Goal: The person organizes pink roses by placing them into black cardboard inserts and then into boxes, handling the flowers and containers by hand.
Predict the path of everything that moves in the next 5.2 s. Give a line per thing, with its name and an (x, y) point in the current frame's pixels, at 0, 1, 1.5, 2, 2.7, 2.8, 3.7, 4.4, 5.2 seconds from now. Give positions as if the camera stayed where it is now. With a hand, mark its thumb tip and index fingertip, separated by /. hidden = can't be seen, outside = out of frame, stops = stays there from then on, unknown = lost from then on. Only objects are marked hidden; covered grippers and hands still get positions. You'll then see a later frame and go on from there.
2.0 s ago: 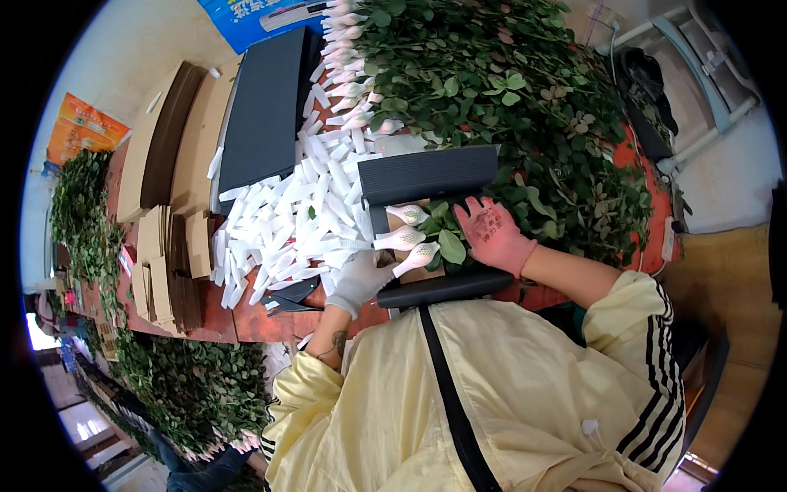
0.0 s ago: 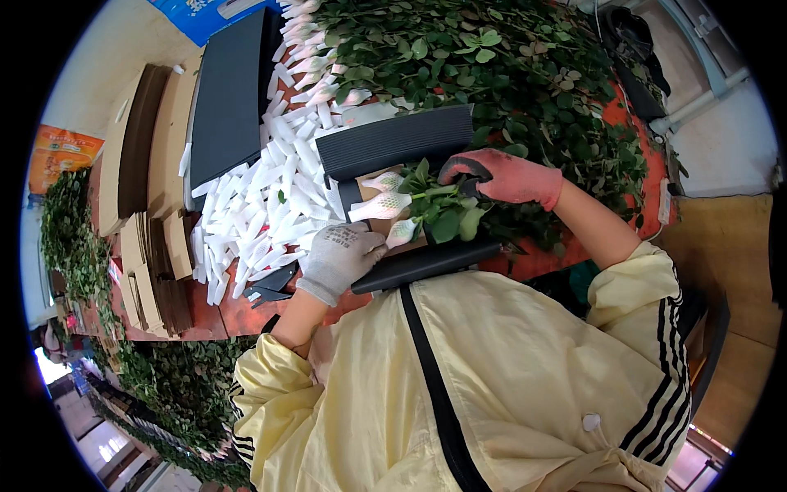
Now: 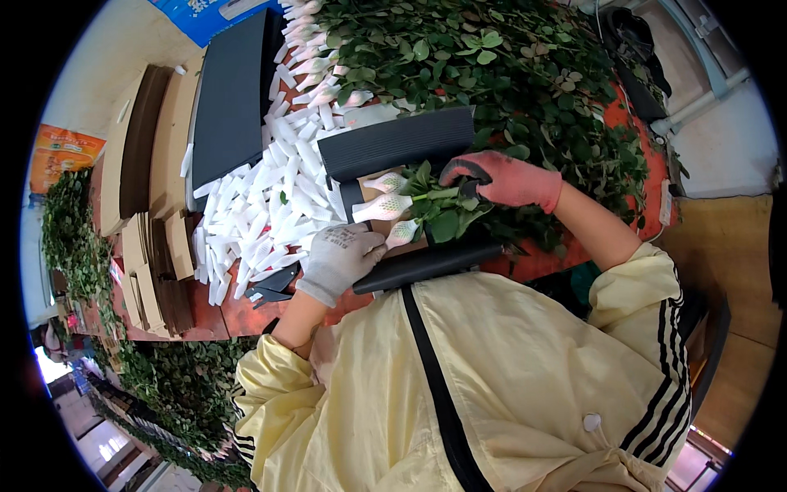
pink rose with leafy stem and net sleeve: (453, 192) (471, 188) (732, 127) hidden hidden hidden hidden hidden hidden
white foam net sleeve: (401, 234) hidden hidden hidden (397, 248) (397, 248) (397, 248) (397, 248) (390, 254)
left hand: (378, 250)/(375, 247) (398, 229)/(405, 194) (399, 229)/(404, 195) (392, 219)/(394, 182) (388, 236)/(375, 203) (384, 236)/(372, 205) (367, 224)/(363, 230) (377, 228)/(363, 229) (365, 264)/(355, 263)
right hand: (475, 192)/(447, 184) (487, 204)/(463, 171) (746, 127)/(746, 114) unknown

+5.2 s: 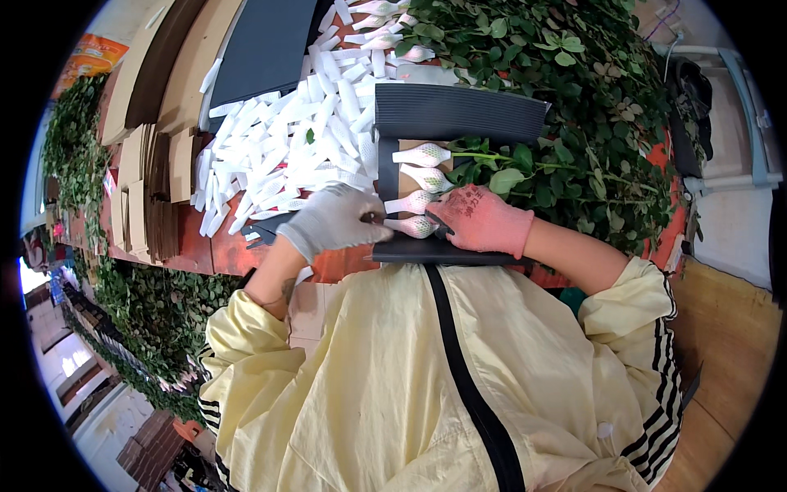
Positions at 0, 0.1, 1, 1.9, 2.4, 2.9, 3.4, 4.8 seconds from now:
left hand: (384, 229)/(372, 225) (390, 231)/(377, 224) (430, 269)/(434, 242) (426, 267)/(428, 233) (414, 237)/(412, 214) (387, 211)/(390, 202) (302, 196)/(301, 186) (406, 183)/(393, 183)
right hand: (448, 234)/(434, 208) (449, 236)/(435, 210) (449, 238)/(436, 215) (456, 211)/(441, 193) (456, 215)/(443, 199) (458, 212)/(446, 190) (456, 212)/(439, 191) (454, 214)/(444, 196)

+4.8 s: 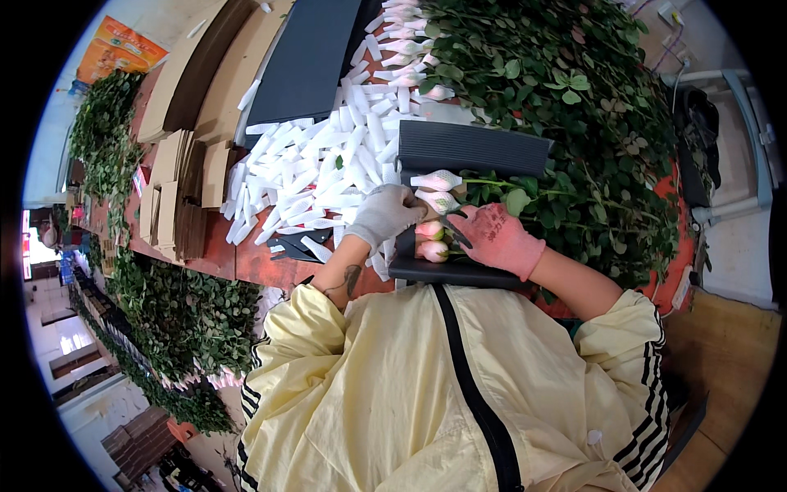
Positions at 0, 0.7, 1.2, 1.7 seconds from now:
left hand: (423, 211)/(411, 211) (449, 258)/(445, 250) (445, 257)/(441, 252) (418, 218)/(411, 210)
right hand: (465, 241)/(457, 224) (465, 231)/(466, 204) (470, 225)/(458, 202) (469, 224)/(454, 206)

